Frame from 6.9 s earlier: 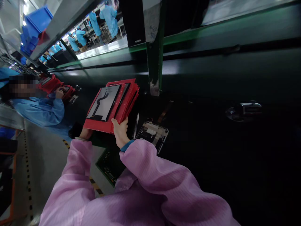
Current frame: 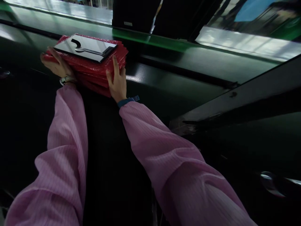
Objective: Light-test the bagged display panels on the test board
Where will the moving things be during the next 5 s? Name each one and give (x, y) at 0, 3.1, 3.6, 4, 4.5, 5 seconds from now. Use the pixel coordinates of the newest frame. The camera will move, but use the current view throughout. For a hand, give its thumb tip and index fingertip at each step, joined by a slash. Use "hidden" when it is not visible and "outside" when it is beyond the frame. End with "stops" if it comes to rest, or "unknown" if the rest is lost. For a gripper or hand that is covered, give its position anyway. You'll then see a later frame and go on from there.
stack of display panels in red bags: (87, 62) (42, 76) (42, 76) (42, 76) (42, 76) hidden
left hand: (47, 51)/(40, 56) (125, 182)/(130, 170) (126, 181)/(131, 170) (126, 181)/(130, 169) (131, 181)/(129, 160) outside

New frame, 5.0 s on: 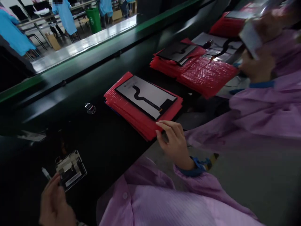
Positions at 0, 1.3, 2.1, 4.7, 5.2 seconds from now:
display panel on a red bubble bag: (146, 97) (104, 151) (108, 147) (100, 142) (100, 142)
blue pen: hidden hidden hidden (110, 154) (120, 148)
right hand: (158, 131)/(154, 122) (127, 150)/(124, 146) (130, 150)/(129, 140) (99, 172)/(114, 165) unknown

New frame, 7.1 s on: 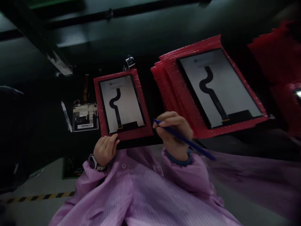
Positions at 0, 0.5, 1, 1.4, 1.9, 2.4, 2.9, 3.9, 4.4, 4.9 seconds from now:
blue pen: (183, 139) outside outside outside (164, 142) (146, 145) (130, 146) (152, 91) stops
test board's orange flex cable: (86, 87) (86, 87) (86, 87) (86, 87) (86, 87) (86, 87) (86, 87) (79, 89) (78, 82) (88, 90)
left hand: (117, 140)/(117, 135) (114, 134)/(116, 130) (114, 133)/(116, 128) (114, 135)/(116, 132) (134, 153)/(140, 151) (124, 148)/(122, 134) (115, 147)/(108, 131) (87, 91)/(76, 80) (84, 87)/(76, 75) (89, 91)/(94, 90)
right hand: (157, 128)/(159, 127) (292, 81)/(289, 100) (241, 91)/(260, 100) outside (154, 137)/(145, 148) (130, 141)/(126, 138) (112, 145)/(113, 146) (113, 107)/(114, 88) (112, 104)/(107, 86) (112, 90)/(105, 104)

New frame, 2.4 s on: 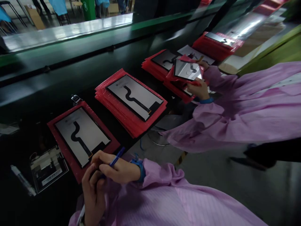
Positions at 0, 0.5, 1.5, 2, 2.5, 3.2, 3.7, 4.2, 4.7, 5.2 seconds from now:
blue pen: (112, 163) (100, 173) (105, 117) stops
test board's orange flex cable: (43, 142) (43, 142) (37, 144) (32, 138) (45, 141) (65, 148) (69, 149) stops
left hand: (100, 177)/(92, 165) (91, 183)/(76, 171) (46, 142)/(30, 138) (40, 141)/(29, 133) (47, 142)/(53, 138) (65, 149)/(67, 152) (67, 150)/(70, 153) (67, 150)/(70, 152) (68, 151)/(70, 153) (67, 152)/(70, 155)
right hand: (98, 168)/(94, 167) (83, 182)/(85, 183) (80, 143)/(75, 126) (77, 142)/(66, 128) (70, 131)/(69, 145) (72, 144)/(75, 148) (74, 146)/(77, 149) (72, 147)/(76, 149) (73, 147)/(77, 149) (72, 149)/(77, 151)

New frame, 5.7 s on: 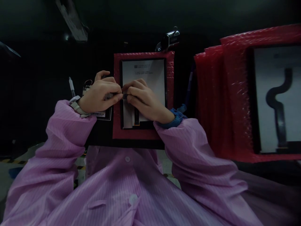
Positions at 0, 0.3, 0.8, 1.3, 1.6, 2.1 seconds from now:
test board's orange flex cable: (121, 95) (121, 95) (122, 95) (106, 83) stops
left hand: (122, 96)/(118, 100) (123, 95)/(118, 100) (125, 95)/(121, 98) (92, 79)/(97, 80) (104, 117)/(107, 107) (102, 116)/(107, 104)
right hand: (126, 96)/(128, 102) (127, 96)/(128, 102) (126, 97)/(125, 102) (126, 93)/(125, 97) (131, 90)/(125, 88) (156, 77)/(142, 79)

